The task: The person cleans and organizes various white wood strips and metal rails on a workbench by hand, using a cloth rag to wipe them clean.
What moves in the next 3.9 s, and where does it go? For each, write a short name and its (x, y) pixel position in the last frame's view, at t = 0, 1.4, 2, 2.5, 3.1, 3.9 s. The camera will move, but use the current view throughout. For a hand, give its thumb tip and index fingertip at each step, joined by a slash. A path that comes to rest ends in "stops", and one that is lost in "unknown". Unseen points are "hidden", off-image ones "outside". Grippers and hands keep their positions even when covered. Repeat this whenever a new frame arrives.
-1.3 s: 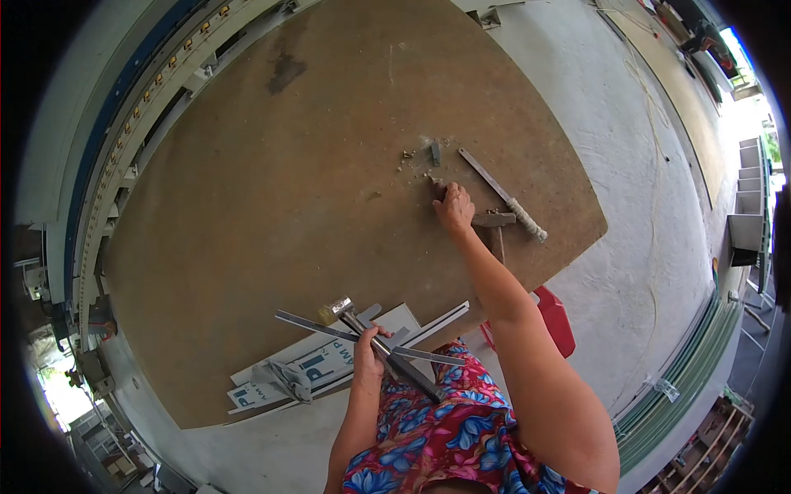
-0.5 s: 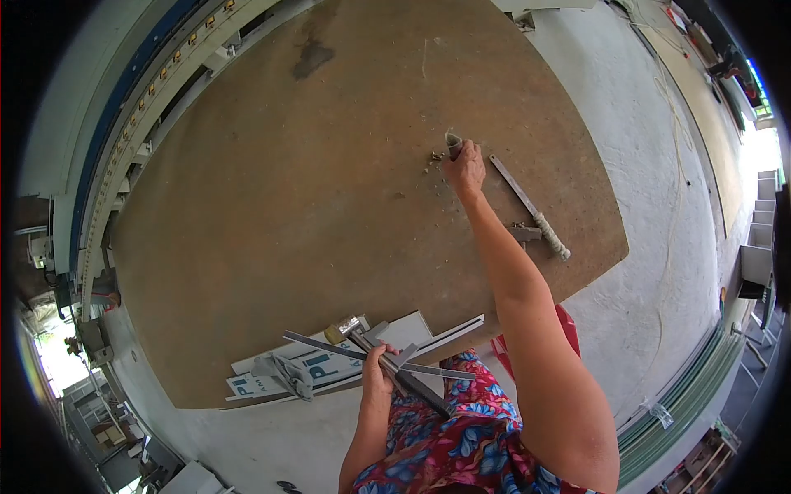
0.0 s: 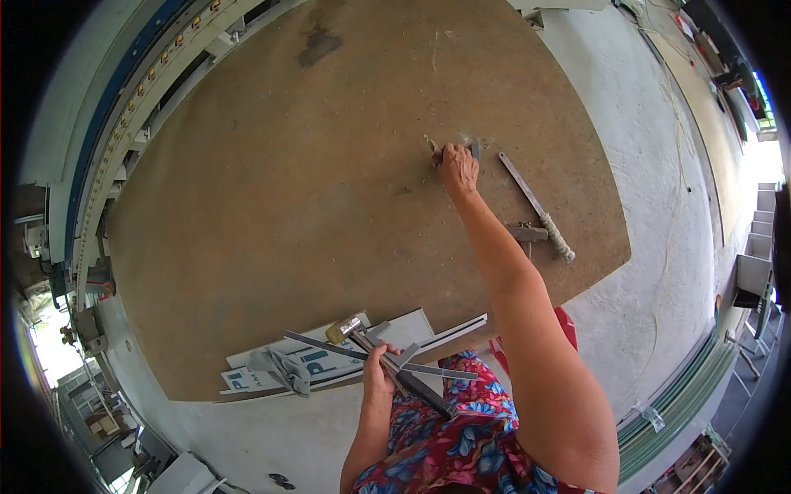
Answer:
mallet with yellowish head and black grip: (392, 363) (409, 459) (394, 453) (438, 447) (443, 460) (415, 473)
bunch of thin metal strips: (378, 359) (372, 371) (364, 366) (390, 344) (391, 330) (386, 335)
U-shaped grey metal block: (377, 332) (378, 350) (371, 346) (400, 328) (420, 323) (420, 328)
small maroon cylindrical piece: (439, 156) (476, 271) (506, 265) (492, 258) (488, 265) (488, 265)
left hand: (382, 346)/(384, 343) (380, 362)/(382, 358) (374, 359)/(376, 354) (408, 339)/(410, 336) (420, 333)/(421, 325) (412, 340)/(417, 325)
right hand: (443, 155)/(447, 153) (475, 283)/(482, 279) (495, 278)/(507, 276) (490, 278)/(508, 260) (426, 366)/(434, 349) (431, 352)/(434, 338)

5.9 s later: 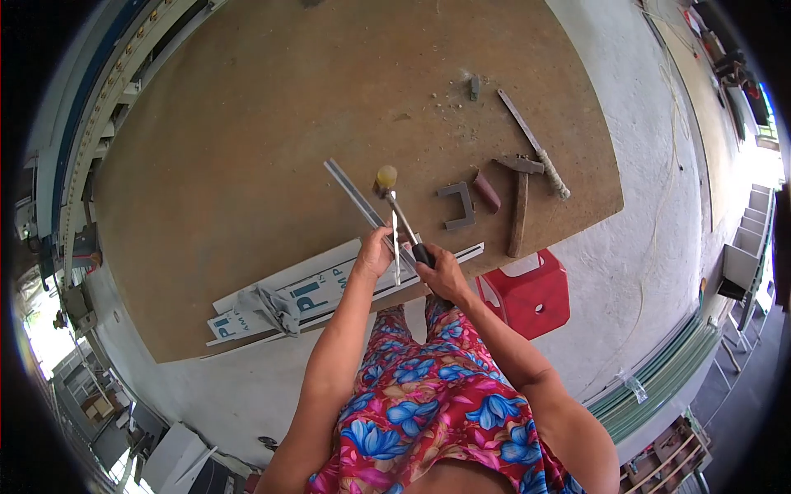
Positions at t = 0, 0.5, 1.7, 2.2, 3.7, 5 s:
mallet with yellowish head and black grip: (409, 231) (419, 175) (413, 195) stops
left hand: (390, 228)/(398, 218) (374, 229)/(371, 221) outside/(214, 487) (297, 359)/(287, 330) (407, 373)/(402, 365) (435, 372)/(429, 370)
right hand: (421, 266)/(421, 253) (426, 211)/(434, 192) (443, 253)/(452, 228) (447, 263)/(452, 241) (503, 360)/(504, 354) (529, 386)/(533, 381)

